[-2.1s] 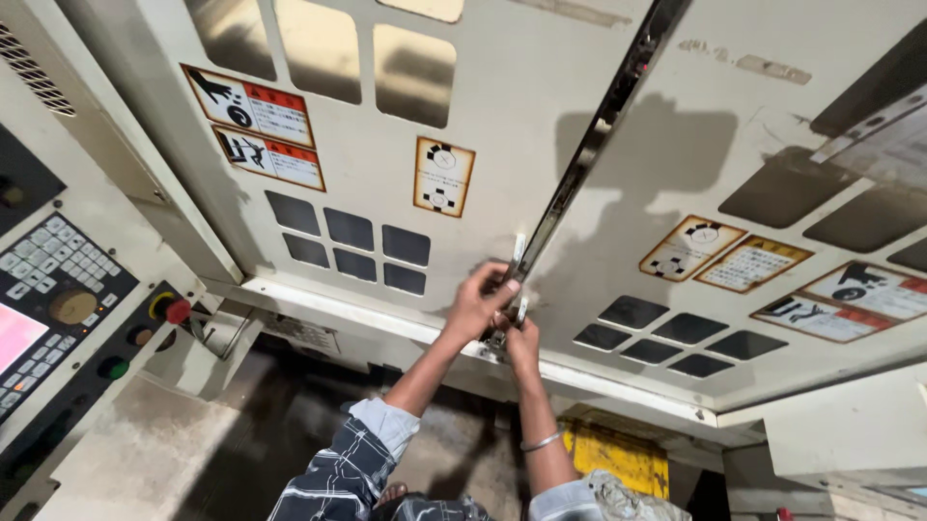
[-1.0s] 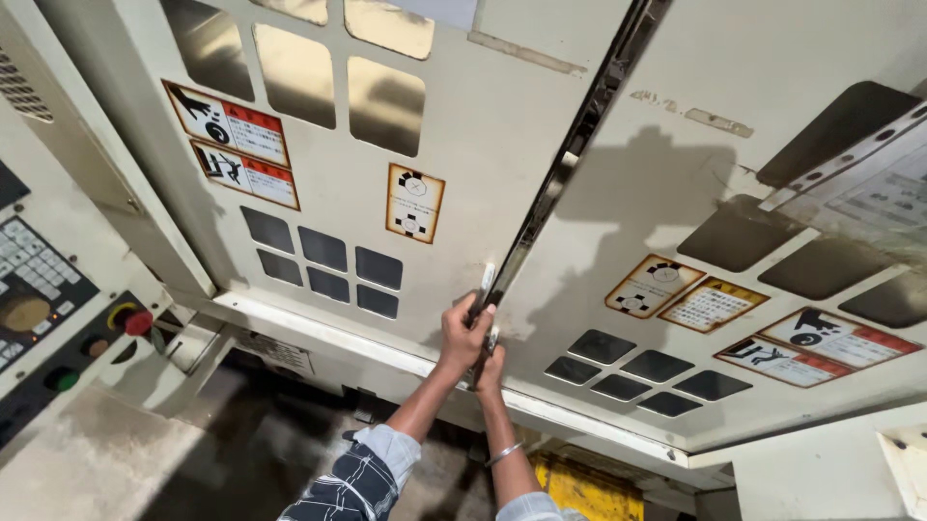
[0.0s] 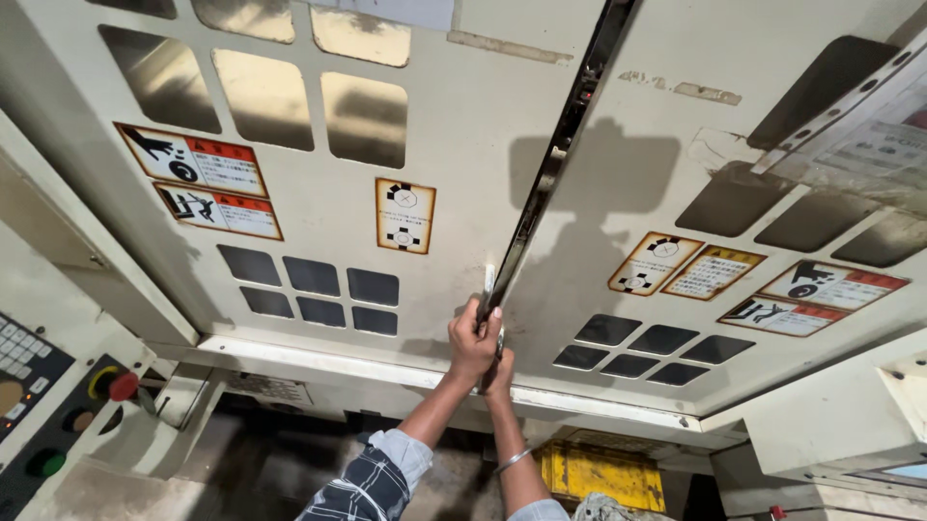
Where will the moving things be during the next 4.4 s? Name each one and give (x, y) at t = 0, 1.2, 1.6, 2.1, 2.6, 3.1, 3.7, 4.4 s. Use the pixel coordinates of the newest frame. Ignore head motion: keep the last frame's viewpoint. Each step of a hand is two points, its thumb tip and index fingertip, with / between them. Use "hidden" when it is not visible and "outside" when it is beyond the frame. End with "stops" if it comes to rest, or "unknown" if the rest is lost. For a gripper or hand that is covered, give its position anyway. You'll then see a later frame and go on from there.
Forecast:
left hand: (499, 308)/(485, 321) (503, 318)/(493, 324) (506, 321)/(495, 327) stops

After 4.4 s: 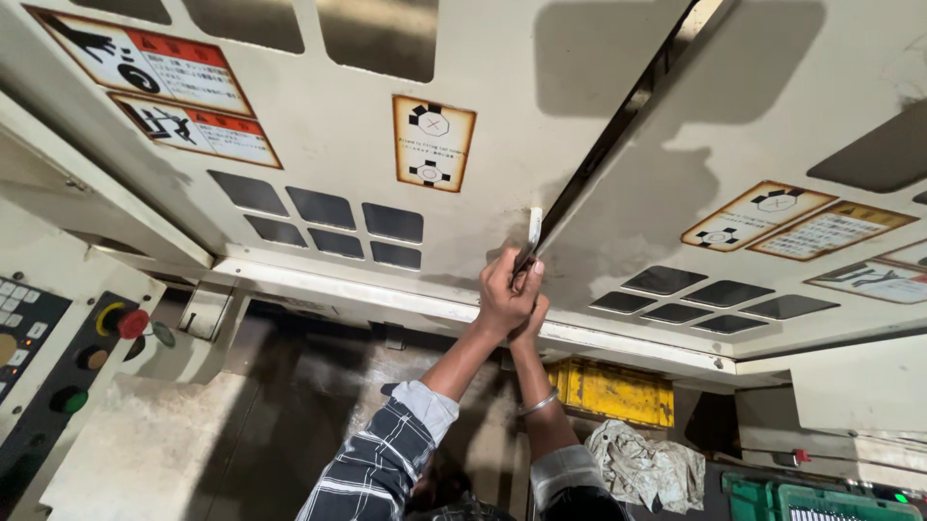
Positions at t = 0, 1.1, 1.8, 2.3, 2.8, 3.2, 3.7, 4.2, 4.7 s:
left hand: (538, 262)/(527, 267) (534, 262)/(524, 265) (538, 259)/(531, 256) (527, 263)/(519, 249) stops

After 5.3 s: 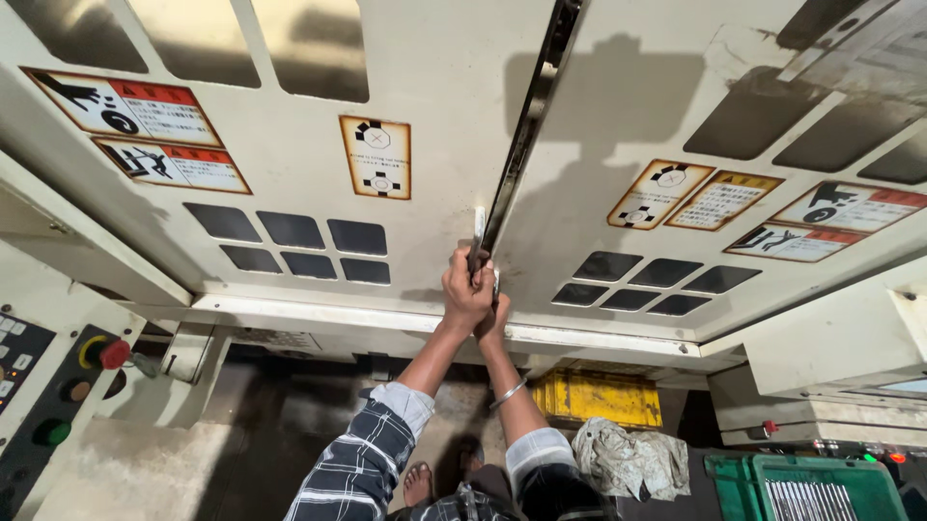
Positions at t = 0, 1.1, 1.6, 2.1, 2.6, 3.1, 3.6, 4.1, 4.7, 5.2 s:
left hand: (487, 265)/(479, 254) (489, 265)/(481, 257) (489, 266)/(481, 258) (487, 265)/(480, 257) (489, 266)/(482, 258) (489, 263)/(482, 255) (491, 267)/(483, 257) (486, 266)/(473, 249) (536, 313)/(517, 289) (621, 446)/(615, 433)
right hand: (479, 288)/(474, 293) (482, 289)/(477, 293) (485, 289)/(477, 294) (483, 289)/(478, 297) (485, 289)/(478, 292) (484, 289)/(477, 292) (484, 289)/(477, 288) (473, 289)/(467, 288) (537, 376)/(532, 371) (653, 502)/(661, 508)

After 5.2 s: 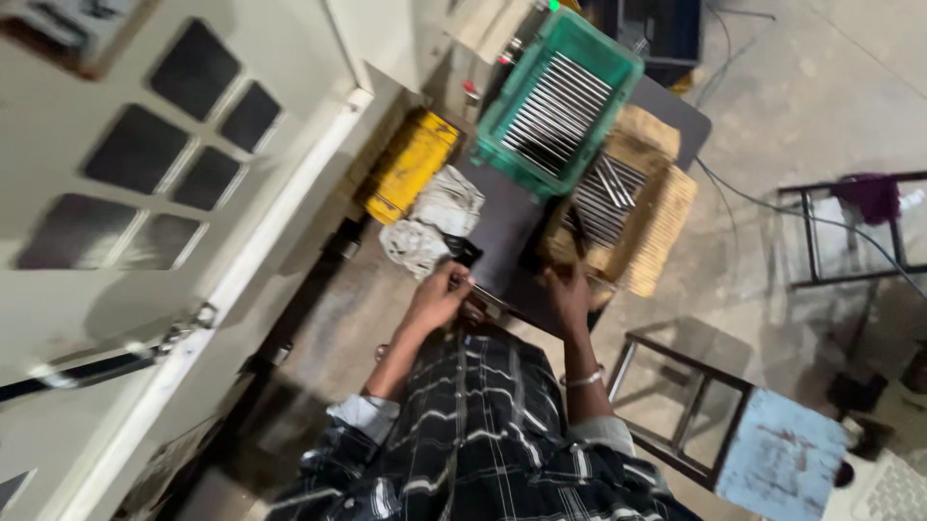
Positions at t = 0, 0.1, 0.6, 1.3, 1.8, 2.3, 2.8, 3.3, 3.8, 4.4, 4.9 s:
dark steel rod: hidden hidden hidden hidden (623, 212) (549, 243) (372, 292) (289, 375) (236, 425) (162, 454) (193, 442)
dark steel rod: hidden hidden hidden hidden (634, 220) (564, 247) (455, 262) (267, 350) (195, 397) (211, 358) (223, 371)
left hand: (472, 282)/(464, 273) (492, 270)/(484, 262) (579, 284)/(579, 268) (568, 282)/(564, 262) (576, 265)/(579, 263) (548, 233)/(556, 221) (336, 292)/(336, 277) (264, 383)/(265, 371) (209, 440)/(213, 424) (175, 429)/(123, 406) (156, 424)/(151, 410)
right hand: (549, 270)/(561, 262) (573, 256)/(585, 251) (608, 225)/(622, 209) (584, 220)/(604, 214) (611, 226)/(615, 232) (539, 258)/(547, 239) (448, 264)/(447, 253) (252, 366)/(266, 285) (188, 407)/(182, 346) (191, 366)/(198, 330) (203, 356)/(204, 348)

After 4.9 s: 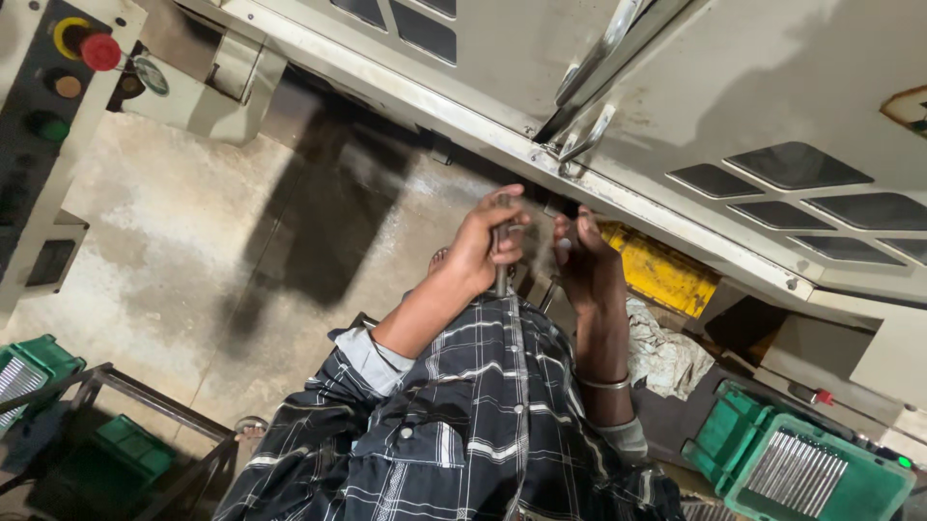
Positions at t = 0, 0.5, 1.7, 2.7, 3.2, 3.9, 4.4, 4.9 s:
dark steel rod: (501, 249) (491, 241) (620, 156) (625, 162) stops
dark steel rod: (566, 243) (588, 227) hidden hidden hidden hidden hidden hidden
left hand: (515, 212)/(518, 191) (503, 206)/(498, 172) (652, 161)/(649, 140) (655, 165)/(657, 140) stops
right hand: (584, 227)/(581, 212) (590, 226)/(630, 185) (584, 198)/(596, 189) (591, 202)/(604, 189) (593, 204)/(608, 183) (596, 207)/(606, 195) stops

